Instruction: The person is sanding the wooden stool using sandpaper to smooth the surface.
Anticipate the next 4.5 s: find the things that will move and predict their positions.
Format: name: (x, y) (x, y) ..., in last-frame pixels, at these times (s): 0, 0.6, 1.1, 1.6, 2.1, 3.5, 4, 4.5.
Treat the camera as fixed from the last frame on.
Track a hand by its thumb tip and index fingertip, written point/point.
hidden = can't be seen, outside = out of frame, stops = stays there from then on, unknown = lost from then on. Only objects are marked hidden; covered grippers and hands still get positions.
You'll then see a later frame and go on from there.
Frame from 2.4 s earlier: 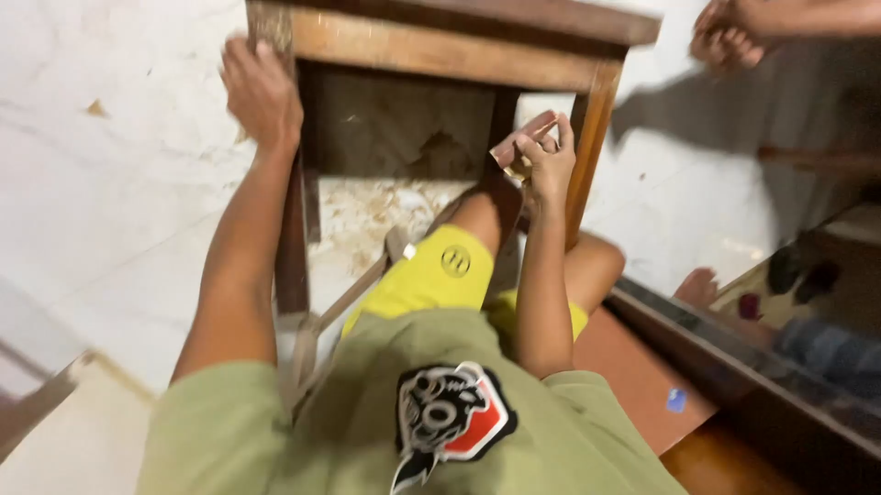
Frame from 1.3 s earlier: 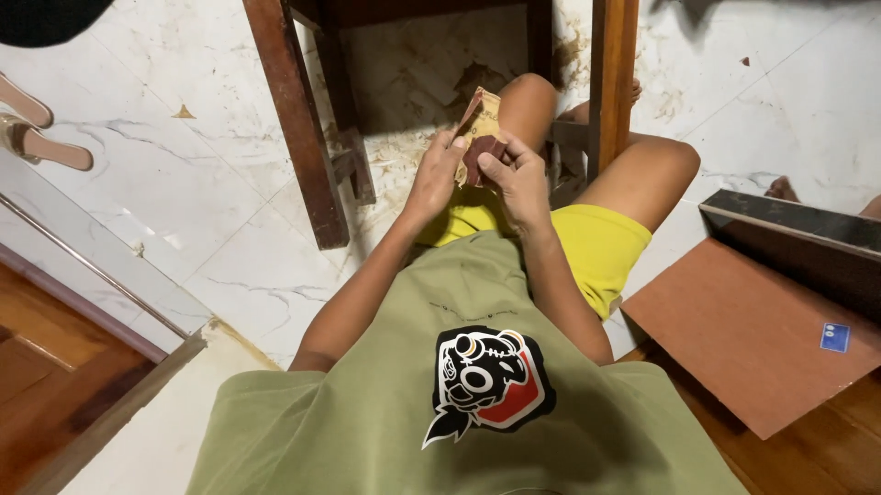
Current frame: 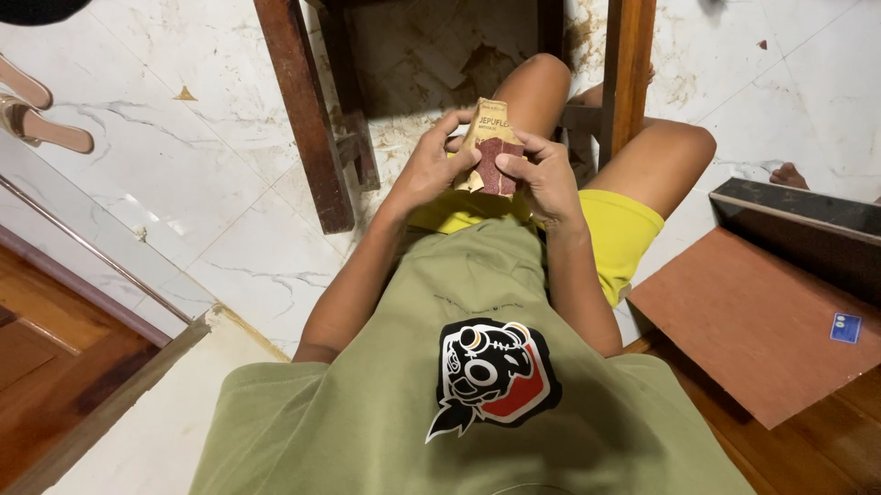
folded reddish-brown sandpaper: (491, 148) (497, 140) (489, 123) (539, 110) (536, 132) (534, 94) (535, 116) (532, 125)
left hand: (476, 153)/(483, 121) (498, 149)/(501, 111) (487, 128)/(496, 110) (518, 155)/(498, 77) (546, 166)/(514, 83) (512, 117)/(498, 79) (520, 123)/(524, 98) (530, 148)/(530, 88)
right hand: (490, 158)/(493, 131) (510, 145)/(517, 107) (496, 160)/(493, 125) (550, 132)/(552, 132) (534, 138)/(545, 113) (542, 132)/(581, 101) (525, 142)/(540, 121) (540, 133)/(566, 103)

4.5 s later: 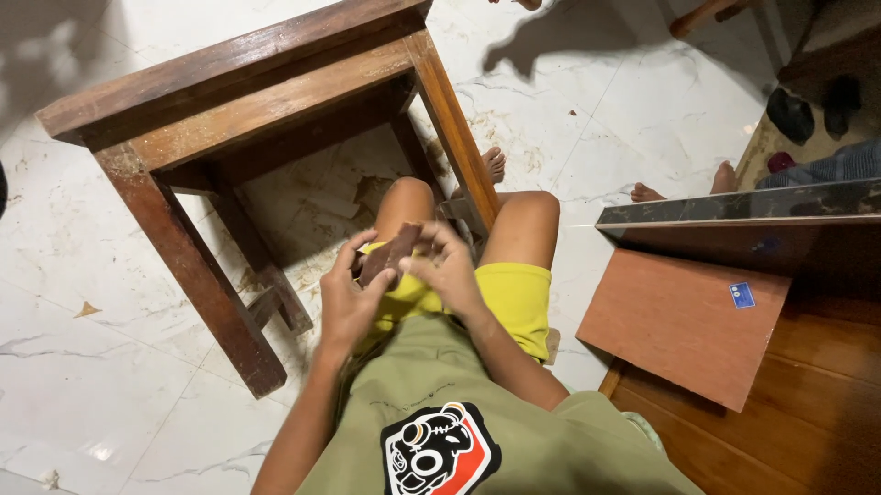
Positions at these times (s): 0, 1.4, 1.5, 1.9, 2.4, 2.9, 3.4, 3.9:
folded reddish-brown sandpaper: (390, 254) (334, 202) (327, 204) (337, 229) (384, 150) (401, 72) (389, 52) hidden
wooden stool: (289, 138) (289, 138) (289, 138) (289, 138) (289, 138) (224, 100) (196, 72) (196, 67)
left hand: (396, 271)/(376, 229) (323, 215)/(319, 212) (316, 215)/(316, 215) (339, 246)/(331, 248) (183, 231)/(205, 214) (121, 188)/(112, 187) (109, 175)/(104, 175) (114, 167)/(108, 168)
right hand: (396, 259)/(409, 229) (337, 200)/(332, 186) (332, 208)/(329, 194) (375, 199)/(357, 206) (384, 139)/(395, 145) (409, 63)/(402, 56) (412, 76)/(384, 39) (413, 59)/(371, 37)

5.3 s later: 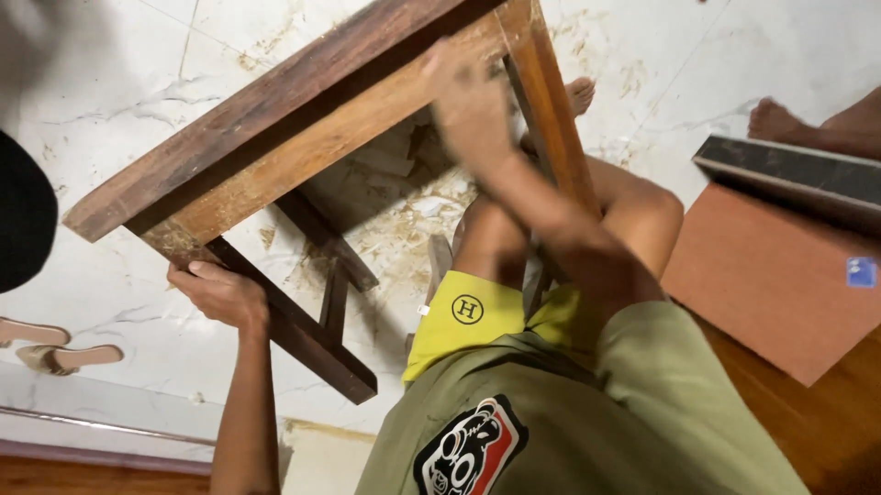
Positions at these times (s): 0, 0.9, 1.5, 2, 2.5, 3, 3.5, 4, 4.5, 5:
folded reddish-brown sandpaper: (457, 66) (487, 62) (470, 74) (442, 90) (499, 54) (447, 82) (502, 56) (423, 88) (503, 65) (444, 84)
right hand: (467, 79)/(442, 44) (501, 81)/(486, 36) (465, 82)/(452, 70) (457, 117)/(436, 71) (506, 89)/(490, 56) (449, 104)/(436, 78) (496, 95)/(491, 70) (442, 121)/(415, 94) (503, 79)/(486, 65) (473, 126)/(434, 83)

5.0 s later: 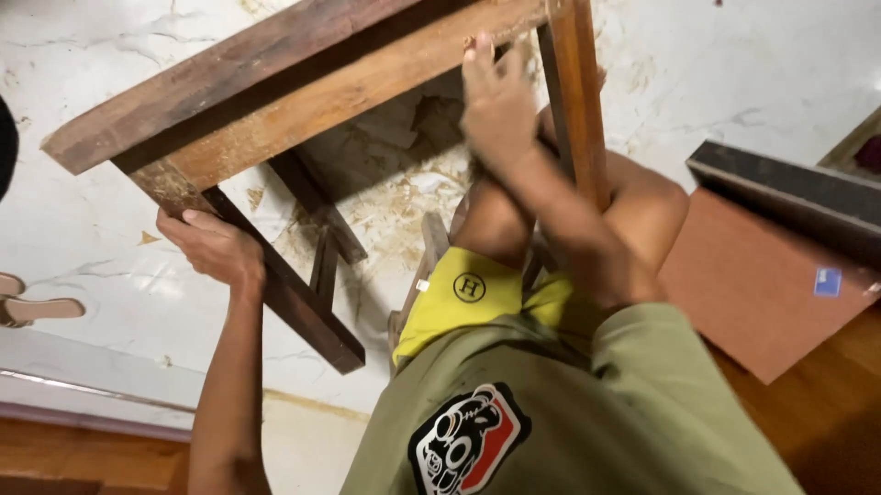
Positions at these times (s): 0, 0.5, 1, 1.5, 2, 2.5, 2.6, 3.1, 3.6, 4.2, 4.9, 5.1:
folded reddish-brown sandpaper: (479, 48) (543, 16) (508, 34) (492, 49) (486, 53) (488, 48) (491, 50) (489, 52) (491, 41) (490, 35) (491, 40) (511, 52)
wooden stool: (361, 96) (350, 102) (333, 116) (333, 114) (332, 112) (332, 106) (335, 105) (333, 104) (336, 101) (337, 101) (339, 104) (344, 111)
left hand: (186, 216)/(167, 209) (180, 223)/(166, 214) (179, 225)/(161, 216) (179, 224)/(163, 219) (176, 225)/(160, 220) (175, 226)/(156, 220) (181, 219)/(159, 213) (177, 226)/(157, 220) (182, 222)/(160, 216) (187, 223)/(167, 220) (188, 226)/(167, 222) (181, 232)/(167, 230)
right hand: (503, 97)/(468, 46) (501, 62)/outside (468, 87)/(512, 10) (511, 45)/(497, 27) (466, 71)/(471, 42) (479, 59)/(471, 30) (461, 64)/(468, 32) (459, 52)/(459, 40) (475, 60)/(468, 32) (475, 55)/(467, 33) (477, 60)/(466, 35) (497, 63)/(478, 50)

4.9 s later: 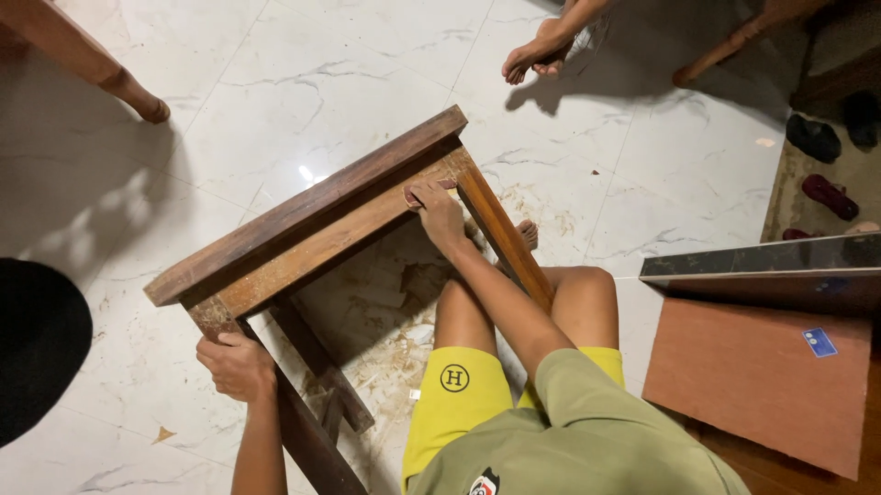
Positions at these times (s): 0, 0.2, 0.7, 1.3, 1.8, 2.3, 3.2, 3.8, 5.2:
folded reddish-brown sandpaper: (427, 193) (435, 189) (454, 183) (466, 178) (437, 190) (429, 198) (432, 196) (410, 209) (382, 197)
right hand: (422, 206)/(411, 193) (429, 198)/(414, 191) (441, 183)/(437, 183) (454, 175)/(453, 184) (425, 190)/(421, 191) (414, 204)/(416, 203) (422, 195)/(423, 205) (402, 206)/(402, 209) (350, 206)/(356, 212)

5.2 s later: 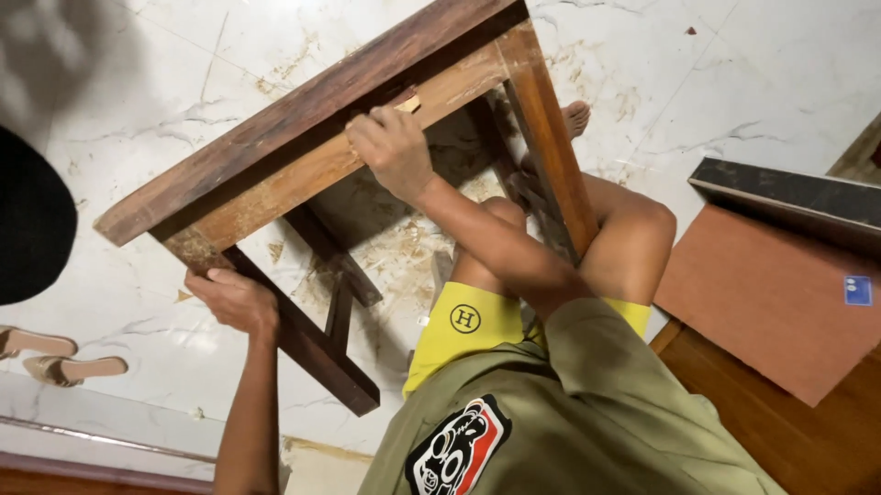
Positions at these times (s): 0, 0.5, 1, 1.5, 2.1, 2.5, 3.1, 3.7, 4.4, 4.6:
folded reddish-brown sandpaper: (394, 110) (266, 195) (292, 183) (245, 211) (213, 225) (224, 227) (296, 211) (231, 237) (279, 212) (252, 219)
wooden stool: (347, 162) (363, 152) (337, 173) (312, 187) stops
left hand: (210, 273)/(193, 269) (214, 275)/(192, 269) (207, 276)/(186, 273) (204, 277)/(186, 275) (203, 278)/(187, 273) (203, 277)/(186, 274) (200, 280)/(189, 277) (197, 285)/(187, 272) stops
right hand: (347, 123)/(356, 134) (242, 220)/(227, 212) (263, 186)/(274, 185) (232, 218)/(199, 226) (192, 237)/(182, 245) (217, 247)/(199, 249) (285, 217)/(262, 220) (219, 260)/(198, 268) (268, 226)/(252, 225) (240, 255)/(239, 249)

